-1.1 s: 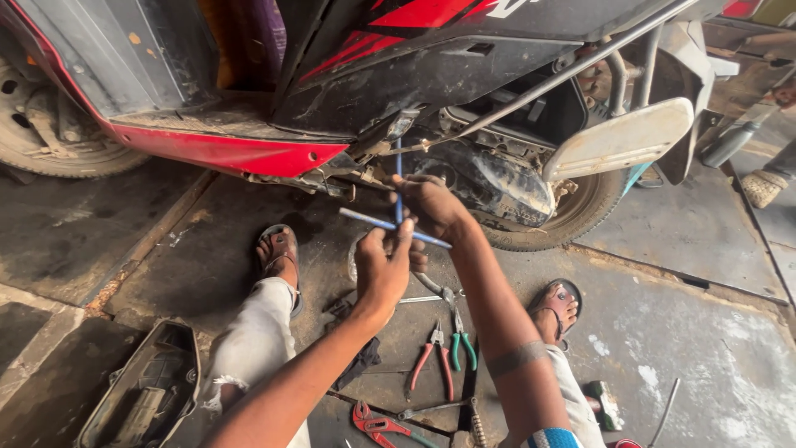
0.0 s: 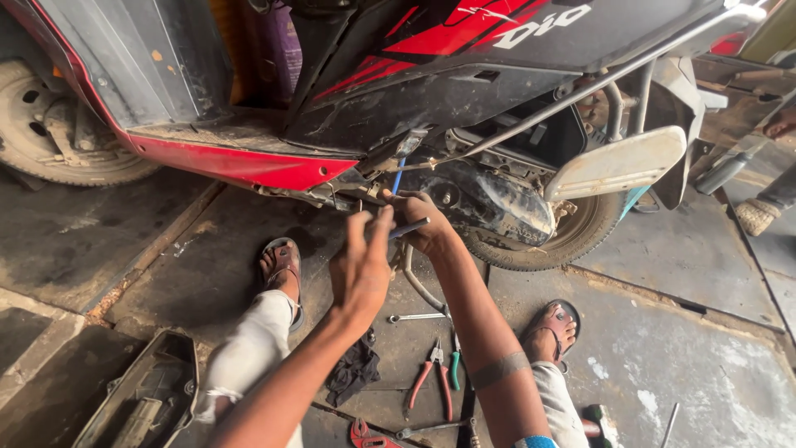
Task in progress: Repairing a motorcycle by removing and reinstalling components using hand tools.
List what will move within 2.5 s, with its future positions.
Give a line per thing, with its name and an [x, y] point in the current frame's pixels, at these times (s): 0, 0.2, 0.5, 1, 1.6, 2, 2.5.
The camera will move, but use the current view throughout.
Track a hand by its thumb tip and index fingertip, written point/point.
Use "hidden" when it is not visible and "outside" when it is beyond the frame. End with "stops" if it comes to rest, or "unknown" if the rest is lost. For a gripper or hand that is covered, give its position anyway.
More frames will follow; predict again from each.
left hand: [382, 250]/[377, 214] [381, 244]/[372, 260] [395, 236]/[394, 253] [405, 249]/[401, 258] [403, 248]/[383, 231] [398, 219]/[389, 211] [409, 238]/[403, 231]
right hand: [385, 190]/[381, 200] [386, 192]/[382, 201] [387, 194]/[382, 202] [395, 187]/[389, 197] [392, 186]/[385, 195] [395, 185]/[389, 193] [398, 203]/[395, 210]

